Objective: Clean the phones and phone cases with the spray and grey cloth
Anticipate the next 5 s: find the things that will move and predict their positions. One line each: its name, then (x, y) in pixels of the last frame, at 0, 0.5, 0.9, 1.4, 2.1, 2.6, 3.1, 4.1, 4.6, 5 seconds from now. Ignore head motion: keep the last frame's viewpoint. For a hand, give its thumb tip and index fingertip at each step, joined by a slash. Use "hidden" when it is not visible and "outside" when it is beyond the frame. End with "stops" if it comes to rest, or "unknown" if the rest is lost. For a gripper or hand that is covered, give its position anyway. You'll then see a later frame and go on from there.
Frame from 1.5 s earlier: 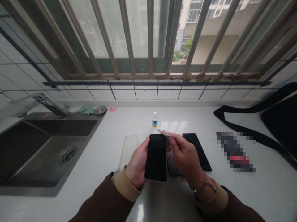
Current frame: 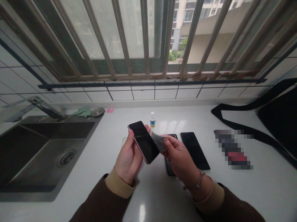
pink smartphone: (144, 142) (147, 137) (139, 135) (145, 137) (156, 168) (153, 168) (147, 164) (151, 132) (148, 142) (156, 155)
grey cleaning cloth: (159, 142) (161, 146) (163, 143) (160, 145) (159, 137) (155, 140) (142, 164) (173, 131) (162, 142) (174, 131)
left hand: (133, 130)/(140, 125) (149, 142)/(136, 125) (151, 144)/(126, 129) (155, 145)/(135, 129) (159, 142)/(167, 143) (157, 140)/(166, 147) (155, 139)/(161, 143) (150, 138)/(133, 120) (142, 134)/(144, 127) (153, 138)/(163, 137)
right hand: (163, 139)/(156, 138) (162, 138)/(157, 141) (165, 136)/(161, 139) (163, 138)/(158, 141) (166, 142)/(158, 136) (162, 145)/(153, 141) (154, 175)/(144, 179) (176, 136)/(170, 131) (163, 139)/(158, 139) (178, 133)/(174, 127)

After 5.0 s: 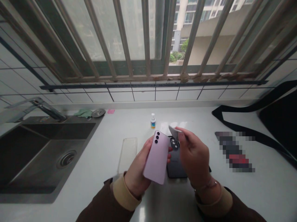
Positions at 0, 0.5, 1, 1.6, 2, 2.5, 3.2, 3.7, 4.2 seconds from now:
pink smartphone: (157, 157) (150, 148) (149, 148) (148, 150) (139, 142) (126, 148) (133, 147) (127, 152) (127, 152)
grey cleaning cloth: (174, 133) (145, 158) (141, 163) (155, 144) (145, 160) (152, 163) (151, 164) (160, 166) (167, 144)
black-rimmed translucent phone case: (175, 158) (175, 158) (175, 158) (175, 158) (175, 158) (175, 158) (175, 158) (175, 158) (160, 159)
left hand: (153, 140)/(163, 138) (145, 136)/(157, 137) (144, 136)/(158, 140) (142, 136)/(154, 135) (131, 132)/(143, 130) (134, 139)/(119, 132) (135, 145)/(129, 141) (159, 146)/(154, 150) (158, 144)/(158, 144)
right hand: (179, 135)/(175, 129) (155, 166)/(144, 166) (152, 178)/(140, 176) (161, 152)/(151, 147) (154, 168)/(144, 162) (162, 164)/(153, 160) (158, 164)/(150, 160) (172, 166)/(164, 163) (174, 136)/(167, 135)

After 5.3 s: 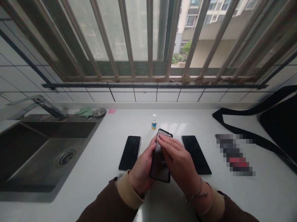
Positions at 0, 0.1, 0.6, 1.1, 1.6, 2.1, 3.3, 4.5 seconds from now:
grey cleaning cloth: (163, 136) (162, 136) (151, 152) (178, 133) (153, 153) (164, 153) (154, 149) (164, 150)
black-rimmed translucent phone case: (161, 157) (160, 156) (154, 147) (160, 152) (154, 151) (153, 149) (149, 147) (153, 147)
left hand: (158, 141)/(163, 132) (158, 141)/(162, 131) (149, 138)/(153, 130) (154, 140)/(157, 133) (151, 138)/(161, 136) (149, 136)/(155, 131) (144, 136)/(158, 135) (146, 135)/(158, 134)
right hand: (163, 148)/(155, 140) (163, 148)/(156, 141) (153, 166)/(141, 164) (179, 135)/(176, 129) (156, 161)/(144, 160) (169, 143)/(163, 143) (157, 160)/(149, 160) (169, 143)/(164, 144)

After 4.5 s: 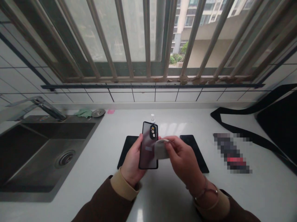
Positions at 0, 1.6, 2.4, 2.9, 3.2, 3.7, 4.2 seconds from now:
grey cleaning cloth: (161, 149) (157, 153) (159, 142) (153, 159) (151, 165) (165, 140) (150, 153)
black-rimmed translucent phone case: (149, 146) hidden (155, 150) (146, 145) (149, 145) (161, 157) (152, 147)
right hand: (166, 142)/(162, 143) (162, 147)/(159, 149) (162, 146)/(156, 146) (155, 161)/(151, 163) (152, 161)/(150, 162) (170, 140)/(165, 136) (156, 158)/(150, 156)

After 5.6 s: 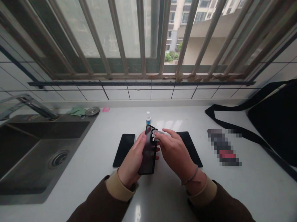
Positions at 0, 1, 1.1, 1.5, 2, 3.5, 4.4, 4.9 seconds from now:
grey cleaning cloth: (159, 134) (147, 163) (148, 162) (161, 142) (173, 133) (170, 136) (166, 136) (166, 136)
black-rimmed translucent phone case: (148, 150) (143, 143) (144, 143) (156, 149) (166, 148) (148, 158) (149, 156) (151, 156)
black smartphone: (191, 148) (191, 148) (191, 148) (191, 148) (191, 148) (191, 148) (191, 148) (185, 150)
left hand: (149, 135)/(153, 130) (135, 133)/(140, 128) (136, 133)/(142, 128) (153, 141)/(157, 133) (144, 133)/(151, 131) (148, 139)/(150, 137) (149, 146)/(147, 136) (147, 150)/(146, 138)
right hand: (161, 141)/(153, 138) (146, 157)/(145, 160) (146, 154)/(146, 157) (164, 134)/(160, 135) (172, 127)/(171, 128) (171, 129)/(168, 130) (182, 136)/(187, 134) (178, 138)/(186, 135)

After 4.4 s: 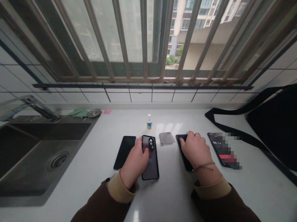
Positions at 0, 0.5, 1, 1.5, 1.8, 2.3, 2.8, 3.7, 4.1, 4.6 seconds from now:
grey cleaning cloth: (167, 138) (167, 138) (166, 138) (165, 138) (163, 137) (163, 142) (159, 137) (159, 132) (142, 151) (153, 134)
black-rimmed translucent phone case: (150, 158) (152, 158) (152, 173) stops
black smartphone: (187, 152) (186, 153) (158, 154) (151, 151) (148, 149) (148, 148) (144, 145) (154, 153) (145, 146) (153, 156)
right hand: (182, 138)/(188, 137) (178, 140)/(186, 138) (154, 139)/(161, 130) (170, 133)/(169, 131) (168, 134)/(168, 135) (164, 135)/(164, 138) (160, 134)/(155, 136) (162, 136)/(156, 130) (145, 161)/(135, 157) (154, 143)/(148, 136)

